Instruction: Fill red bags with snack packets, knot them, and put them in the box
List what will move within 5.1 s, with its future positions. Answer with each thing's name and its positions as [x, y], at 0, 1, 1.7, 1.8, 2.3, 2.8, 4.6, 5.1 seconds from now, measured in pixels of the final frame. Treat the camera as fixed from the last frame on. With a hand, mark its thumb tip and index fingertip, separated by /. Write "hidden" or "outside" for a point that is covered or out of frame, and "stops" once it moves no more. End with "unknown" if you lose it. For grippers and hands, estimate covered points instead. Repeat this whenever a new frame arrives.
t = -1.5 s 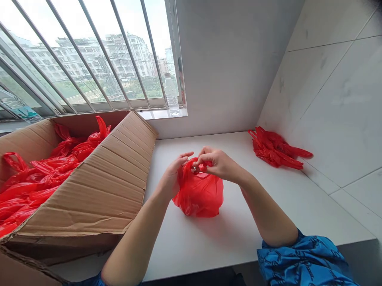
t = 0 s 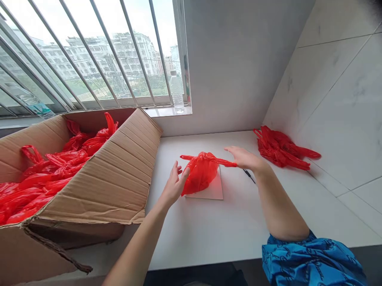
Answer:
red plastic bag: [201, 172] [199, 183] [200, 188] [204, 191] [87, 243] [35, 127] hidden [88, 138]
red plastic bag: hidden hidden hidden hidden hidden hidden [271, 145] [221, 150]
left hand: [189, 168]/[180, 160] [198, 183]/[197, 169] [199, 188]/[197, 178] [198, 188]/[197, 182] [88, 185]/[97, 200] [23, 100]/[5, 109] unknown
right hand: [220, 165]/[219, 150] [198, 183]/[198, 167] [199, 186]/[198, 176] [200, 186]/[200, 182] [204, 187]/[204, 194] [195, 193]/[197, 199] [262, 150]/[264, 150] [234, 153]/[230, 148]

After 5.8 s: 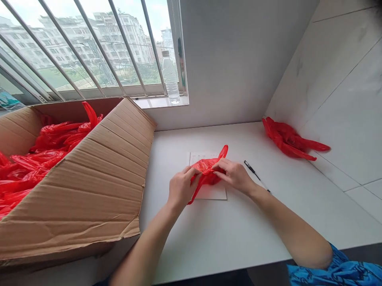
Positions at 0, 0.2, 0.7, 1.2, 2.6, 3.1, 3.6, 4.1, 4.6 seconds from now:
red plastic bag: [207, 171] [217, 168] [206, 178] [207, 176] [206, 175] [199, 172] [208, 178] [210, 177] [207, 181]
left hand: [198, 175]/[199, 177] [189, 169]/[191, 171] [200, 176]/[200, 178] [196, 173]/[195, 175] [197, 179]/[197, 168] [185, 186]/[194, 181] [188, 189]/[195, 199] [203, 190]/[213, 180] [202, 188]/[200, 183]
right hand: [217, 170]/[215, 171] [226, 161]/[224, 162] [213, 172]/[210, 173] [214, 168]/[211, 169] [216, 171]/[217, 165] [214, 192]/[207, 186] [215, 192]/[216, 165] [215, 184]/[214, 177] [221, 203]/[214, 173]

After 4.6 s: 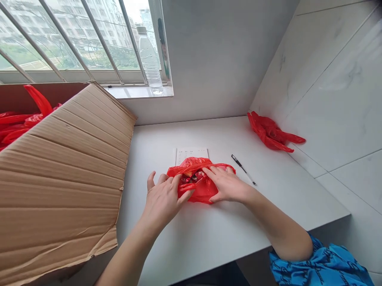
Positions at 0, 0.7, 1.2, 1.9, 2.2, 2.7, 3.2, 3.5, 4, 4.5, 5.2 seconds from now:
red and gold snack packet: [189, 172] [189, 172] [189, 172] [189, 172] [189, 170] [198, 166] [203, 157] [195, 172] [189, 166] stops
left hand: [189, 188]/[187, 183] [185, 192]/[186, 175] [173, 185]/[179, 176] [176, 184]/[178, 169] [179, 185]/[181, 169] [176, 183]/[176, 167] [177, 183]/[174, 163] [177, 183]/[175, 162] [179, 188]/[176, 167] [173, 188]/[175, 167] [172, 187]/[173, 169]
right hand: [210, 201]/[202, 170] [205, 188]/[202, 168] [202, 177]/[196, 179] [206, 184]/[206, 177] [195, 181]/[192, 170] [202, 164]/[201, 171] [206, 163]/[205, 156] [201, 176]/[195, 169] [198, 178]/[192, 178] [188, 186]/[191, 183] [196, 182]/[193, 178]

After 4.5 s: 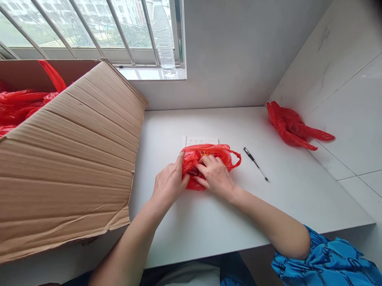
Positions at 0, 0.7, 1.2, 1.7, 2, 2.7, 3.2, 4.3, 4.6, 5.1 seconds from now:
red plastic bag: [202, 165] [203, 165] [204, 163] [204, 163] [204, 163] [204, 163] [205, 164] [210, 163] [215, 169] [209, 168]
red and gold snack packet: [205, 154] [205, 154] [205, 154] [205, 154] [205, 154] [205, 154] [205, 154] [212, 160] [214, 160] hidden
left hand: [181, 175]/[184, 154] [181, 174]/[182, 156] [196, 166]/[195, 150] [196, 164]/[194, 160] [195, 164]/[194, 163] [187, 158]/[193, 156] [187, 160]/[186, 147] [181, 122]/[180, 114] [210, 136]/[215, 129] [196, 139]/[197, 133]
right hand: [197, 174]/[199, 171] [205, 171]/[202, 167] [205, 162]/[195, 157] [206, 162]/[202, 163] [207, 159]/[205, 162] [211, 159]/[205, 154] [230, 149]/[232, 141] [231, 108]/[225, 89] [203, 128]/[194, 119] [208, 134]/[202, 135]

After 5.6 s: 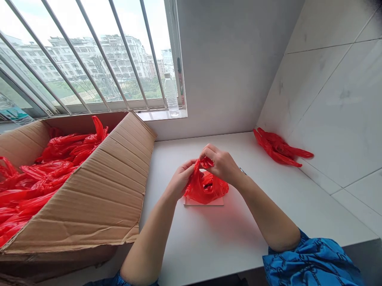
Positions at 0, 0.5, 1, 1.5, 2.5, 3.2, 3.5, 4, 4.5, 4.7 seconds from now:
red plastic bag: [206, 185] [204, 180] [204, 185] [207, 188] [205, 189] [207, 186] [209, 188] [208, 193] [203, 192] [203, 193]
left hand: [199, 165]/[203, 162] [186, 162]/[187, 161] [186, 168]/[186, 166] [198, 185]/[199, 170] [199, 187]/[198, 174] [194, 179]/[200, 177] [200, 181]/[202, 174] [193, 173]/[196, 174] [202, 180]/[203, 174] [203, 182]/[203, 177]
right hand: [203, 163]/[202, 163] [220, 173]/[229, 178] [222, 178]/[218, 162] [200, 187]/[199, 170] unknown

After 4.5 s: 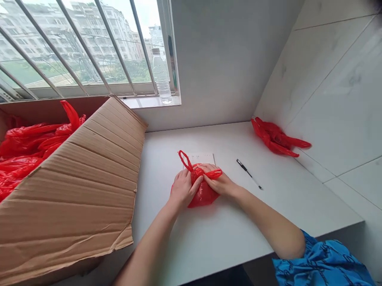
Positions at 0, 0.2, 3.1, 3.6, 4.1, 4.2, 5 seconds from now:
red plastic bag: [200, 187] [200, 187] outside stops
red plastic bag: hidden hidden [274, 138] [274, 138] [270, 137] [265, 139] [199, 164]
right hand: [204, 172]/[196, 167] [204, 173]/[196, 168] [197, 175]/[202, 188] [220, 157]/[220, 163] [268, 149]/[269, 145] [265, 151]/[266, 148] [214, 163]/[211, 162]

